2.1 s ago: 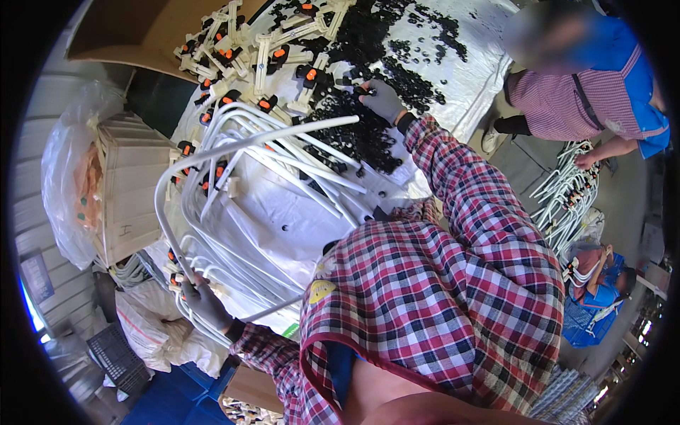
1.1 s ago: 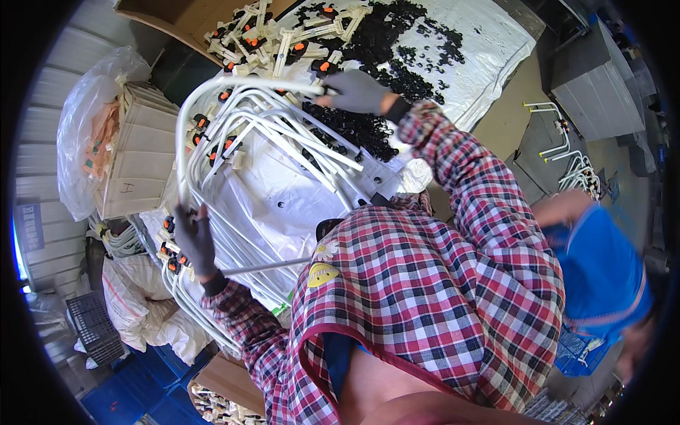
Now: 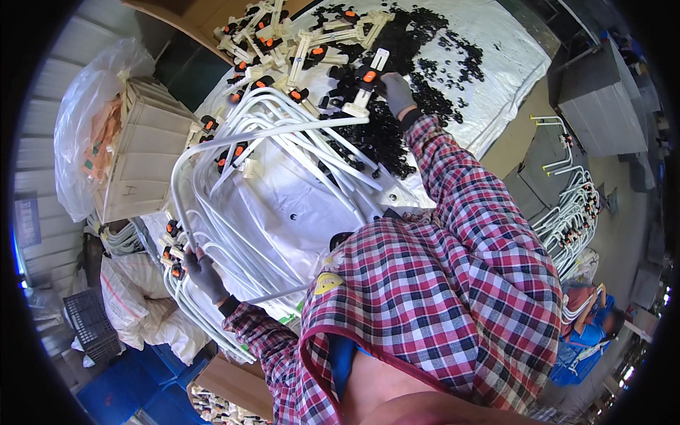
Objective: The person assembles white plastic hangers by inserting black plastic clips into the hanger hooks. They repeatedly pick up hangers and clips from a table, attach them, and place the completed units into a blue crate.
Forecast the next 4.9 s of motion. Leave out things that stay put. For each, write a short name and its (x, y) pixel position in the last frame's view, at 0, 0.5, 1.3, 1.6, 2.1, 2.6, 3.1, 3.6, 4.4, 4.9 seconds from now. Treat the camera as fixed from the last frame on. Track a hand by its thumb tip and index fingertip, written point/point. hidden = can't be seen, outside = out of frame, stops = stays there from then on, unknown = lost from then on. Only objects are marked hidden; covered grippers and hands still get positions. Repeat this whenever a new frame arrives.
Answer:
white U-shaped hanger tube: (192, 244) (181, 220) (190, 196) (229, 152) (252, 128) (191, 210) (185, 200) (179, 202) (201, 166) (282, 117)
cream and black clip with orange button: (368, 80) (373, 105) (322, 89) (298, 41) (245, 139) (190, 222) (183, 210) (178, 214) (192, 176) (267, 123)
small black plastic ring clip: hidden hidden hidden hidden hidden (363, 94) (372, 108) (377, 111) (322, 82) (288, 109)
left hand: (197, 247)/(196, 243) (185, 224)/(189, 223) (197, 197)/(184, 182) (235, 158)/(211, 134) (253, 150)/(246, 147) (199, 217)/(197, 221) (193, 206)/(187, 202) (187, 212)/(176, 199) (201, 182)/(198, 169) (277, 147)/(279, 113)
right hand: (381, 75)/(378, 77) (380, 98)/(373, 91) (325, 98)/(318, 84) (287, 56)/(298, 47) (291, 74)/(272, 51) (364, 102)/(370, 92) (364, 118)/(365, 110) (366, 116)/(366, 111) (315, 102)/(323, 91) (297, 99)/(304, 89)

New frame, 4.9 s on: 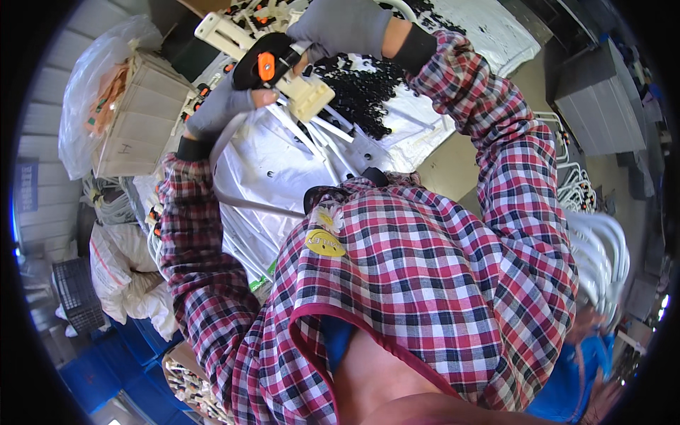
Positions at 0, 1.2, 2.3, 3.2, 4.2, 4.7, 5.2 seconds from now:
white U-shaped hanger tube: (285, 64) (292, 45) (284, 51) (177, 66) (131, 250) stops
cream and black clip with orange button: (266, 65) (277, 45) (276, 47) (197, 34) (143, 251) stops
white U-shaped hanger tube: hidden hidden hidden hidden (215, 77) (237, 28) hidden
small black plastic ring clip: (292, 55) (303, 42) (304, 46) hidden hidden hidden hidden
left hand: (275, 95)/(281, 60) (282, 65)/(288, 46) (284, 66)/(289, 45) (221, 211)/(188, 208) (235, 223)/(220, 222) (241, 207)/(222, 196) (172, 191)/(140, 206)
right hand: (304, 45)/(313, 35) (374, 90)/(373, 85) (302, 44)/(313, 30) (390, 83)/(391, 93) (332, 123)/(339, 118) (394, 118)/(393, 138) (318, 84)/(319, 102)

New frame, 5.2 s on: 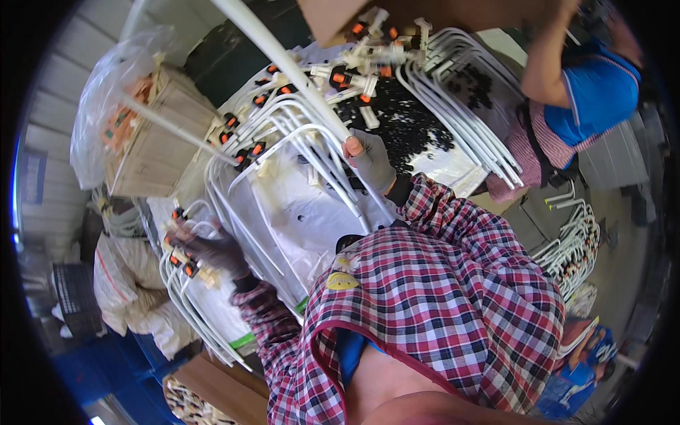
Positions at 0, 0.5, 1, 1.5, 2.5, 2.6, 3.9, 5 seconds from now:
white U-shaped hanger tube: (136, 13) (221, 149) (185, 218) (181, 235) (185, 226) (185, 228) (281, 131) (192, 223)
small black plastic ring clip: hidden hidden hidden hidden (386, 145) (385, 144) hidden (192, 219)
left hand: (212, 219)/(181, 226) (216, 156)/(214, 142) (192, 230)/(185, 215) (189, 247)/(183, 234) (191, 233)/(184, 220) (191, 233)/(184, 221) (289, 136)/(277, 107) (197, 228)/(197, 223)
right hand: (349, 142)/(348, 157) (440, 158)/(436, 170) (417, 146)/(429, 137) (389, 113)/(387, 109) (384, 148)/(385, 146) (385, 146)/(385, 145) (290, 134)/(288, 127) (415, 131)/(407, 125)

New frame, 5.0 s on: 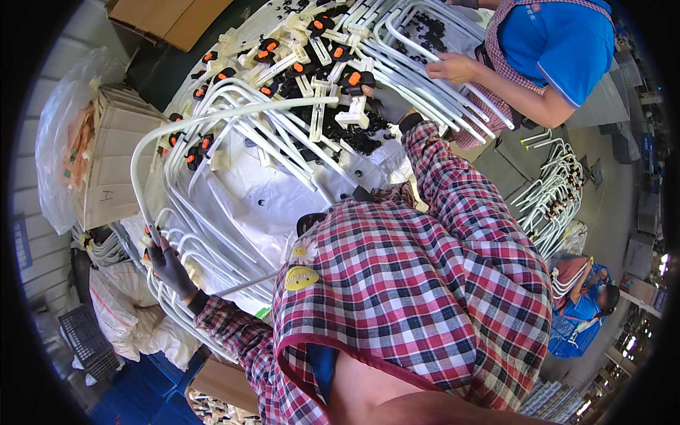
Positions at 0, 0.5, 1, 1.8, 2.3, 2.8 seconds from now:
white U-shaped hanger tube: (155, 236) (152, 217) (154, 229) (212, 130) (152, 209) (150, 247)
cream and black clip with orange button: (357, 84) (356, 92) (351, 91) (208, 116) (152, 220) (154, 262)
left hand: (161, 239)/(161, 234) (157, 221)/(157, 215) (156, 233)/(159, 223) (226, 126)/(196, 97) (162, 214)/(156, 210) (162, 254)/(156, 249)
right hand: (364, 86)/(355, 82) (361, 103)/(354, 89) (355, 93)/(342, 85) (224, 119)/(187, 98) (350, 131)/(341, 127) (336, 112)/(334, 113)

